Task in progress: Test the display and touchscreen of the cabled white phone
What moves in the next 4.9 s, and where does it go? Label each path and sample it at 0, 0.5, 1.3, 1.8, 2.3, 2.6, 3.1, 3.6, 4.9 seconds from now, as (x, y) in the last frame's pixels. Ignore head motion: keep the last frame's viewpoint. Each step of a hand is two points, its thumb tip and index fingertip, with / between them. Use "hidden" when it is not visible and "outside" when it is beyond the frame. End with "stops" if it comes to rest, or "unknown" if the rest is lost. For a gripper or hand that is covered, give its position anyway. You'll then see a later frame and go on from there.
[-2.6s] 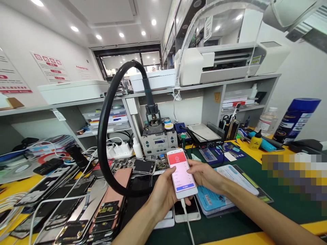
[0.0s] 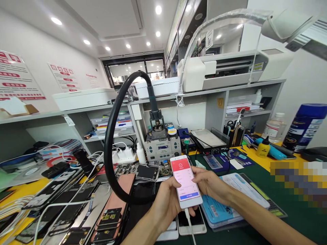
left hand: (181, 183)/(192, 175) (178, 175)/(192, 172) (178, 174)/(192, 172) (177, 175)/(194, 174) (177, 174)/(194, 176) (178, 174)/(193, 174) (181, 176)/(192, 172) (180, 174)/(194, 174) (179, 173)/(194, 176)
right hand: (193, 180)/(179, 168) (191, 174)/(179, 167) (194, 186)/(180, 172) (193, 189)/(180, 174) (191, 180)/(180, 172) (191, 182)/(179, 170) (188, 186)/(181, 174) (190, 179)/(180, 174) (189, 180)/(180, 173)

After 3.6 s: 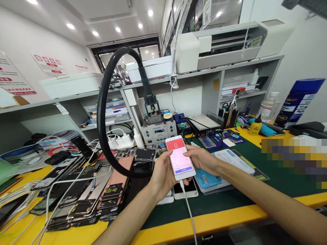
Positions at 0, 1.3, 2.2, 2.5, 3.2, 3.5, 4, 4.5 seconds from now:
left hand: (174, 150)/(187, 150) (173, 150)/(187, 152) (173, 150)/(187, 150) (173, 150)/(186, 152) (174, 150)/(186, 151) (177, 156)/(186, 153) (183, 166)/(188, 160) (185, 166)/(186, 159)

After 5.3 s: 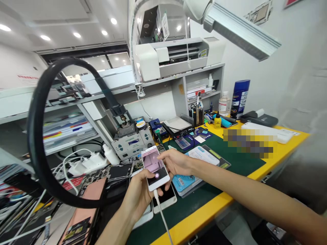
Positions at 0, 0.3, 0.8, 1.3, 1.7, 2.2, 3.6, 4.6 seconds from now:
left hand: (156, 174)/(160, 166) (152, 173)/(160, 163) (151, 172)/(159, 161) (153, 179)/(158, 165) (155, 179)/(159, 165) (154, 179)/(161, 163) (150, 166)/(159, 157) (149, 165)/(159, 158)
right hand: (157, 159)/(155, 167) (158, 159)/(154, 166) (157, 160)/(151, 166) (158, 159)/(151, 165) (159, 168)/(152, 165) (160, 174)/(154, 166) (157, 162)/(150, 166) (157, 169)/(151, 166)

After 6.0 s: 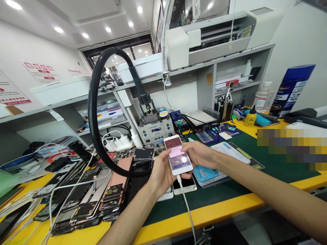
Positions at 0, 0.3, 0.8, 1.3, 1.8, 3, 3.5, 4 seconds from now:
left hand: (173, 150)/(182, 147) (173, 149)/(181, 146) (173, 151)/(181, 148) (165, 143)/(183, 145) (163, 142)/(184, 144) (167, 144)/(185, 146) (172, 147)/(181, 145) unknown
right hand: (181, 151)/(173, 150) (181, 150)/(175, 150) (180, 151)/(174, 150) (181, 154)/(172, 147) (179, 148)/(173, 146) (177, 147)/(173, 149) (177, 140)/(169, 150) (177, 141)/(169, 146)

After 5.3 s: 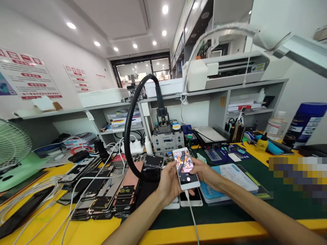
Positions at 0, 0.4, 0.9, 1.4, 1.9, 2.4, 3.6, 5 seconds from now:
left hand: (177, 160)/(189, 161) (177, 160)/(191, 162) (177, 161)/(191, 162) (177, 161)/(191, 162) (177, 161)/(191, 162) (177, 161)/(191, 162) (177, 161)/(191, 163) (185, 182)/(189, 163)
right hand: (190, 171)/(181, 161) (186, 166)/(181, 162) (189, 177)/(181, 162) (188, 182)/(181, 161) (189, 179)/(183, 162) (191, 177)/(182, 161) (189, 166)/(181, 160) (192, 170)/(182, 161)

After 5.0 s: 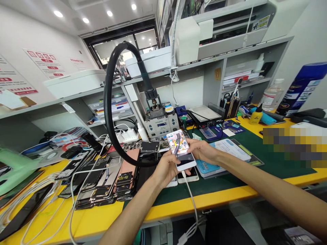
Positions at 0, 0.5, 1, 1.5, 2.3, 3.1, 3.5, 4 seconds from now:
left hand: (180, 163)/(183, 144) (180, 164)/(184, 146) (176, 160)/(185, 146) (175, 158)/(185, 147) (181, 165)/(185, 147) (180, 164)/(186, 147) (177, 161)/(186, 146) (174, 153)/(186, 143)
right hand: (187, 151)/(176, 143) (190, 160)/(177, 146) (189, 159)/(178, 146) (190, 159)/(178, 147) (190, 157)/(177, 145) (188, 160)/(177, 145) (190, 159)/(178, 146) (184, 149)/(175, 144)

